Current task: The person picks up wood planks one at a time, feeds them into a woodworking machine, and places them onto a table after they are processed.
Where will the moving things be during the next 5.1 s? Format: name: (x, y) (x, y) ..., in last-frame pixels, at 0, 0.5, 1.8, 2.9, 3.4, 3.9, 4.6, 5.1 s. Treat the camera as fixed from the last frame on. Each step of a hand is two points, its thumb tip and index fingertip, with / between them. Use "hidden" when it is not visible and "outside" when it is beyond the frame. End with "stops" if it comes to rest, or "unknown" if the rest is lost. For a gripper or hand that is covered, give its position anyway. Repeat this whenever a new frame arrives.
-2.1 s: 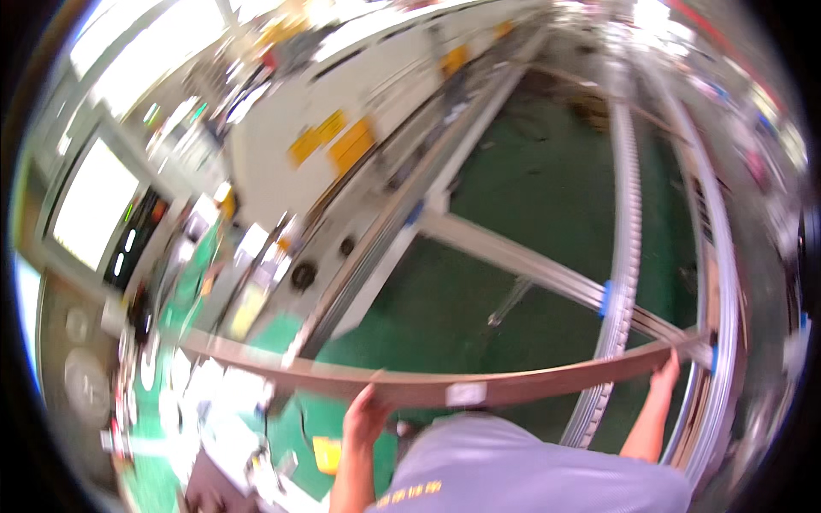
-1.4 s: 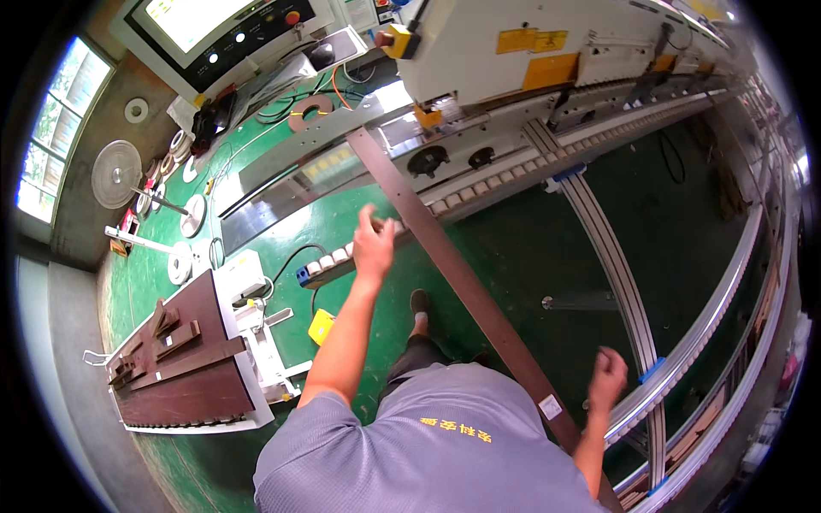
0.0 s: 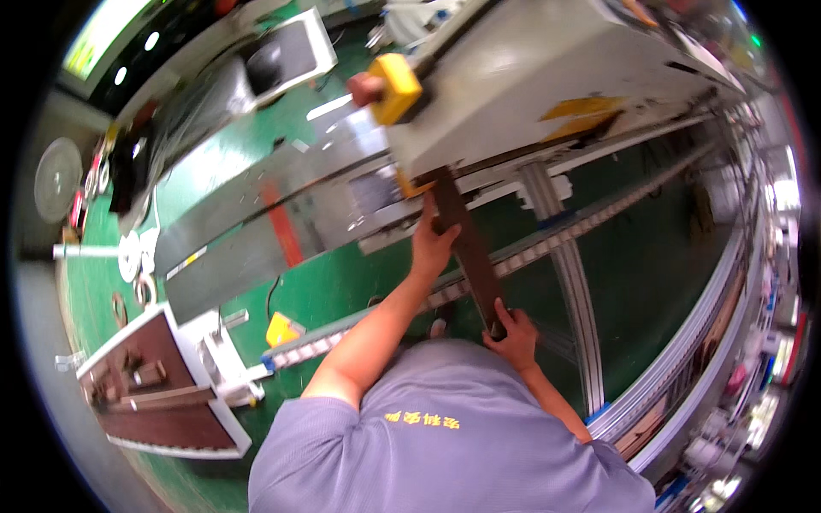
long brown plank with label: (480, 274) (534, 292) hidden hidden hidden hidden hidden hidden
long brown plank with label: (160, 400) hidden (185, 492) outside (188, 428) (246, 415) (472, 388) (464, 382)
flat metal scraper blade: (496, 328) (568, 299) (257, 386) hidden (362, 380) hidden hidden hidden
left hand: (451, 231)/(424, 199) (484, 195)/(466, 166) (236, 496)/(230, 501) unknown
right hand: (484, 336)/(493, 303) (524, 295)/(535, 262) (259, 393)/(241, 382) unknown

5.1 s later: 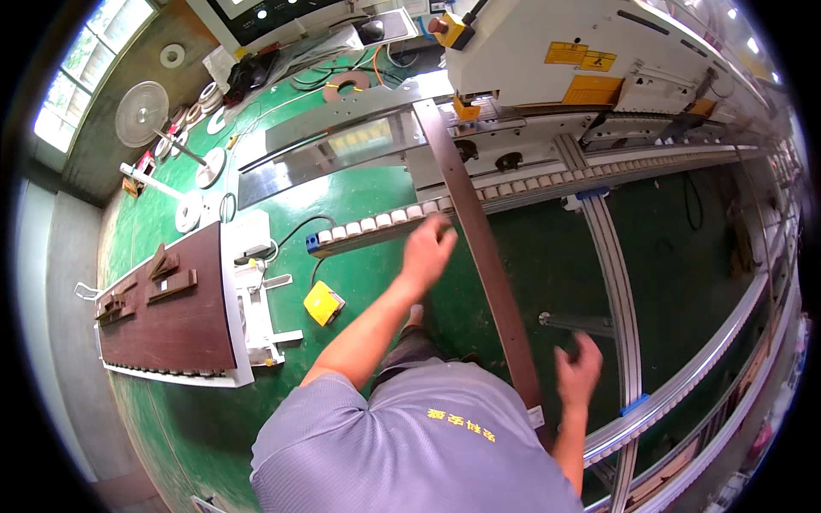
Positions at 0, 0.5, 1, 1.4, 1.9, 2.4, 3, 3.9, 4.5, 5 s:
long brown plank with label: (503, 308) (490, 237) (515, 212) (563, 190) (582, 172) hidden hidden hidden hidden hidden
medium brown plank with label: (173, 285) (173, 285) (173, 285) (173, 285) (173, 285) (175, 299) (165, 339) (151, 288) (148, 292) (202, 238)
flat metal scraper blade: hidden (498, 269) (531, 265) (584, 240) (513, 209) (346, 210) (259, 236) (161, 274) (153, 269) (224, 189)
left hand: (457, 238)/(442, 227) (471, 188)/(444, 161) (501, 184)/(476, 158) (550, 170)/(540, 163) (230, 264)/(222, 278) (206, 293)/(202, 312) (186, 369)/(176, 373) (152, 276)/(141, 275) (137, 299)/(135, 296) (199, 285)/(208, 272)
right hand: (562, 357)/(581, 339) (489, 278)/(498, 238) (523, 272)/(530, 236) (576, 250)/(582, 215) (510, 217)/(502, 190) (350, 222)/(336, 202) (205, 269)/(189, 269) (164, 281)/(148, 278) (156, 285)/(149, 276) (218, 201)/(219, 208)

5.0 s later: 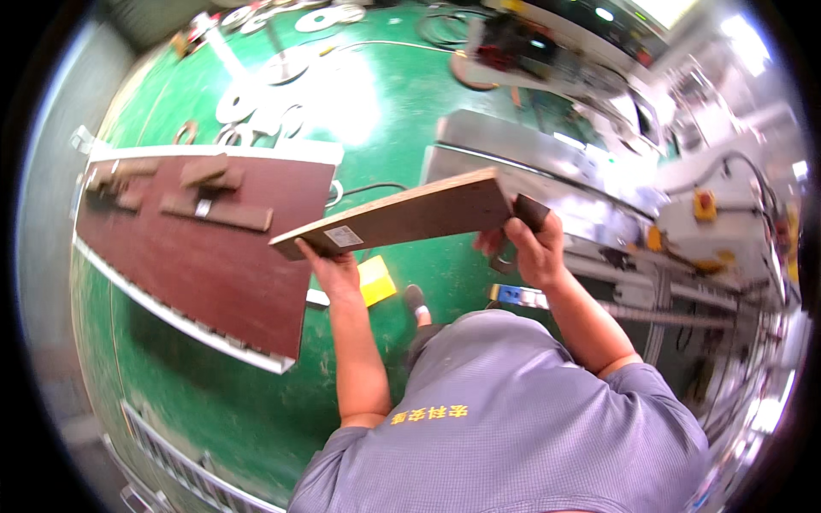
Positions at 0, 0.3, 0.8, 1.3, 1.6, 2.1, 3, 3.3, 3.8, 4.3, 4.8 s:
medium brown plank with label: (391, 219) (534, 242) (633, 287) (638, 273) (648, 278) (669, 286) hidden hidden hidden hidden hidden
medium brown plank with label: (216, 212) (216, 212) (216, 212) (216, 212) (216, 212) (216, 212) (207, 220) (212, 284) (247, 316) (312, 293) (292, 351)
flat metal scraper blade: (526, 218) (663, 332) (600, 344) (610, 302) (622, 304) (656, 299) (555, 285) (529, 248) (473, 220) (402, 278) (406, 297)
left hand: (297, 244)/(312, 226) (469, 202)/(466, 194) (607, 275)/(595, 254) (610, 278)/(602, 244) (622, 283)/(617, 250) (649, 282)/(649, 265) (266, 221)/(249, 241) (258, 340)/(249, 353) (128, 422)/(129, 396) (284, 285)/(299, 262) (340, 390)/(322, 369)
right hand: (504, 223)/(491, 226) (647, 318)/(649, 309) (588, 347)/(615, 324) (600, 306)/(621, 285) (615, 309)/(632, 288) (646, 305)/(657, 286) (553, 300)/(548, 266) (527, 261)/(519, 225) (465, 257)/(438, 199) (405, 305)/(387, 263) (365, 306)/(364, 286)

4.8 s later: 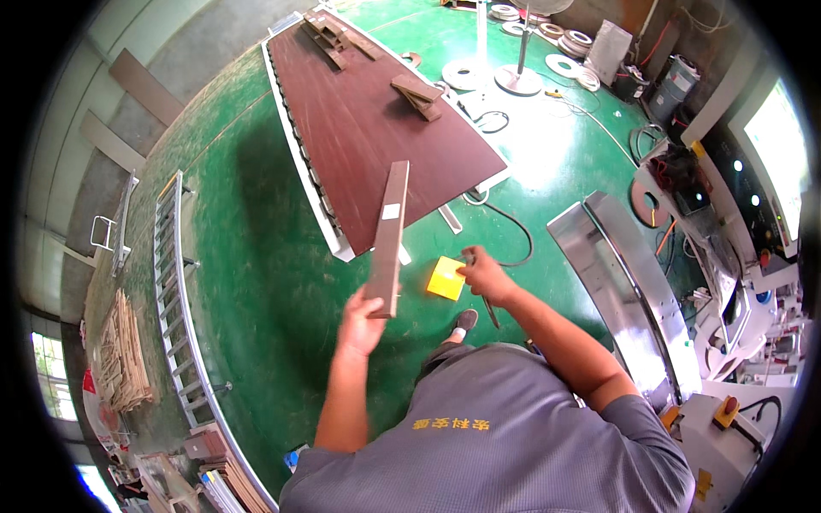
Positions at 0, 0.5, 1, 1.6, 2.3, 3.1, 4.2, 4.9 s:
medium brown plank with label: (389, 231) (407, 200) (434, 177) (468, 192) (618, 324) (619, 431) (627, 491) hidden
flat metal scraper blade: (482, 290) (434, 198) (453, 198) (477, 200) (613, 453) (600, 440) hidden hidden
left hand: (377, 297)/(379, 274) (411, 200)/(400, 182) (447, 190)/(441, 166) (474, 217)/(461, 170) (573, 242)/(571, 250) (616, 426)/(637, 394) (597, 378)/(612, 372) (366, 318)/(371, 303)
right hand: (453, 266)/(462, 257) (445, 209)/(431, 163) (442, 203)/(431, 161) (464, 215)/(460, 176) (614, 435)/(636, 441) (592, 436)/(618, 436) (574, 512)/outside (495, 343)/(484, 359)

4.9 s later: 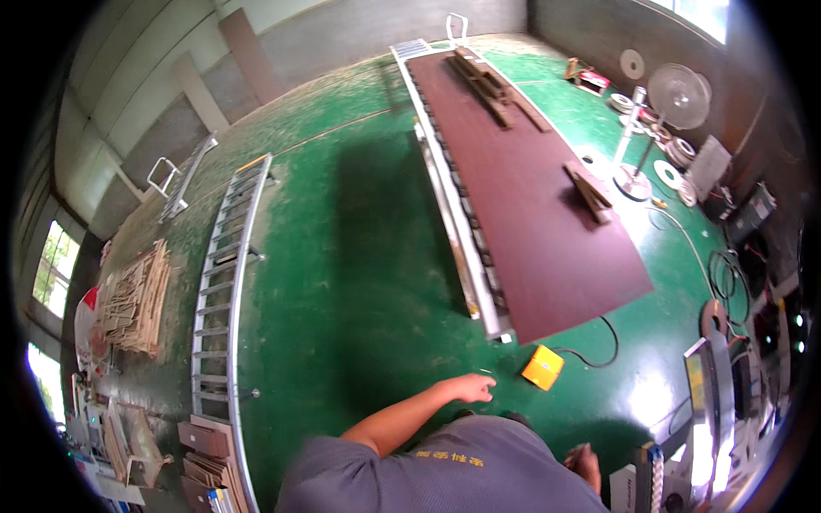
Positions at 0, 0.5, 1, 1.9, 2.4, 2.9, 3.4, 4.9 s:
stack of long brown planks: (485, 83) (485, 83) (485, 83) (485, 83) (492, 104) (492, 101) (481, 113) (548, 224)
short brown plank with holes: (589, 183) (589, 183) (589, 183) (589, 183) (589, 183) (589, 183) (589, 183) (604, 192)
flat metal scraper blade: hidden hidden (503, 209) (463, 152) (460, 137) (453, 94) (436, 106) (407, 337)
left hand: (488, 399)/(492, 384) (342, 364)/(344, 365) (344, 340)/(346, 343) (446, 74)/(450, 74) (488, 84)/(496, 90) (488, 80)/(495, 89) (474, 95)/(482, 103) (590, 202)/(601, 193)
right hand: (587, 440)/(570, 452) (530, 286)/(543, 280) (497, 212)/(507, 213) (456, 152)/(477, 152) (456, 134)/(470, 140) (464, 87)/(473, 103) (455, 100)/(460, 120) (413, 325)/(408, 326)

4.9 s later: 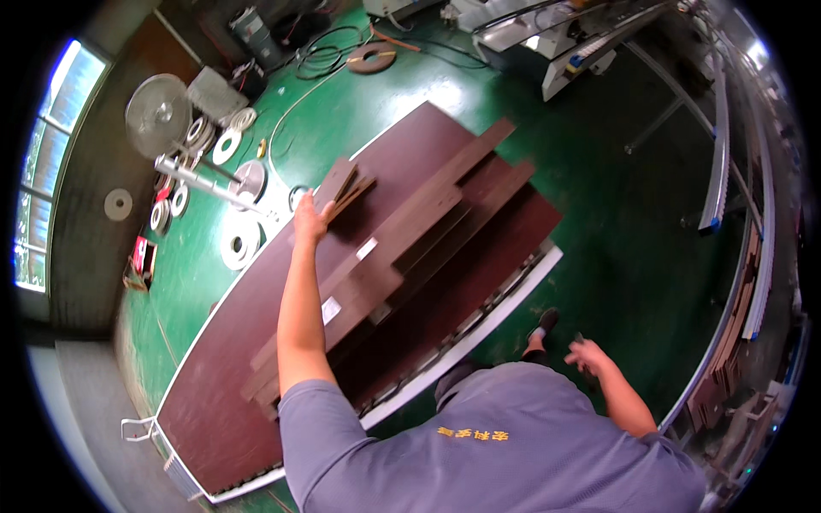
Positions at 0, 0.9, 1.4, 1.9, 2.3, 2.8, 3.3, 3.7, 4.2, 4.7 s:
short brown plank with holes: (333, 187) (628, 69) (618, 27) (616, 2) (561, 11) (557, 7) (575, 6) (578, 11) hidden hidden
flat metal scraper blade: (580, 344) (635, 89) (626, 44) (615, 21) (605, 35) (615, 44) (623, 37) (626, 36) (604, 33) (577, 52)
left hand: (332, 212)/(309, 201) (622, 99)/(616, 84) (619, 51)/(612, 32) (607, 25)/(596, 13) (557, 39)/(531, 38) (567, 29)/(545, 27) (576, 22)/(556, 18) (583, 22)/(570, 18) (540, 25)/(532, 26) (357, 180)/(345, 213)
right hand: (567, 347)/(566, 351) (639, 99)/(621, 73) (628, 53)/(612, 31) (620, 28)/(603, 11) (611, 40)/(598, 32) (620, 49)/(609, 41) (626, 41)/(616, 33) (630, 40)/(620, 32) (608, 39)/(598, 36) (581, 56)/(568, 55)

